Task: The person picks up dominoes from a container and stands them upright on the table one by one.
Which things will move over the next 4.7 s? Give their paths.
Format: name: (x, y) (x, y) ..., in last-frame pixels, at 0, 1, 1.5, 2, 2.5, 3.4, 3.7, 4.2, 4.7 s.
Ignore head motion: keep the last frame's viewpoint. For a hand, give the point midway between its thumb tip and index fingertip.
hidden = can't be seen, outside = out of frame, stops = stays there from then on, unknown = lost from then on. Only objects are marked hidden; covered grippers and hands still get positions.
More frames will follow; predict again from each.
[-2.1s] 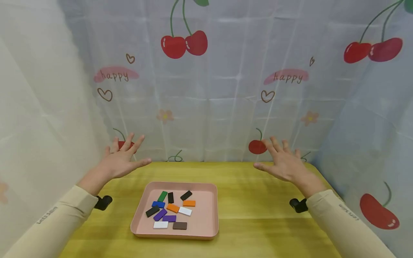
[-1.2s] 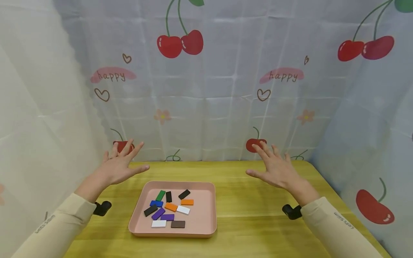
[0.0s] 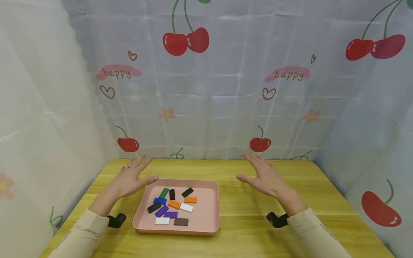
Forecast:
left hand: (157, 167) (153, 176) (151, 177) (152, 182) (152, 186) stops
right hand: (241, 165) (217, 171) (208, 172) (202, 174) (195, 178) (185, 186) (185, 189) (187, 191) (187, 194)

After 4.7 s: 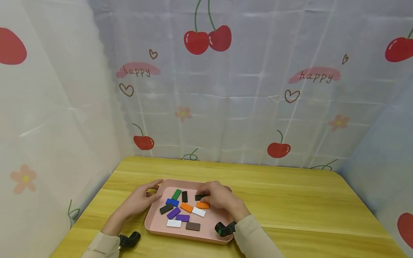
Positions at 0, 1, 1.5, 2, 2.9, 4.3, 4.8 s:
black domino: (201, 197) (204, 190) (215, 187) (230, 189) (246, 194) stops
right hand: (200, 197) (204, 191) (214, 190) (230, 190) (246, 194) stops

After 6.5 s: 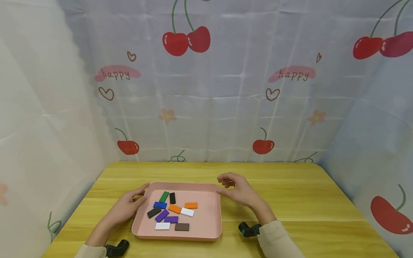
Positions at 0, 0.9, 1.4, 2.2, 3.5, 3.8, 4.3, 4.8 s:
orange domino: (191, 205) (191, 205) (191, 205) (190, 205) (189, 202) (190, 198) (193, 195) (197, 194)
right hand: (219, 185) (199, 189) (193, 190) (190, 203) (188, 204) (190, 201) (193, 197) (196, 196)

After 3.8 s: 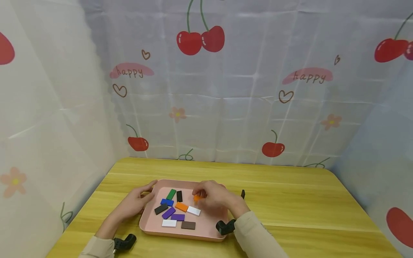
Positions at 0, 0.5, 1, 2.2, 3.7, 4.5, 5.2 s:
orange domino: (197, 198) (201, 195) (204, 194) (224, 194) (247, 196) (253, 195) (251, 196)
right hand: (197, 200) (200, 197) (204, 196) (224, 195) (246, 197) (252, 196) (252, 195)

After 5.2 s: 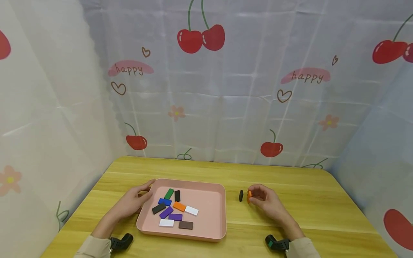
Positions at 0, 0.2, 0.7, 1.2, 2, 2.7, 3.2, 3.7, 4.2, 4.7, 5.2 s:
right hand: (250, 194) (250, 195) (250, 194) (250, 193) (250, 193) (253, 189) (249, 188) (233, 187) (218, 182) (207, 184) (198, 188)

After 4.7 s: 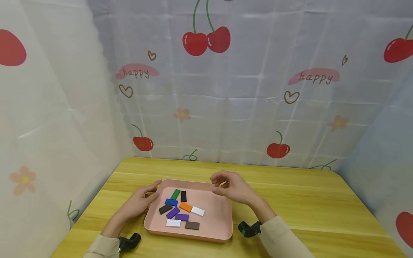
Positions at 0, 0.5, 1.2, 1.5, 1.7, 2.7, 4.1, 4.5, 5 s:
white domino: (198, 211) (198, 211) (198, 211) (198, 211) (198, 211) (197, 208) (199, 196) (211, 194) (228, 192)
right hand: (213, 186) (204, 190) (198, 199) (197, 203) (196, 206) (196, 210) (198, 197) (209, 196) (227, 194)

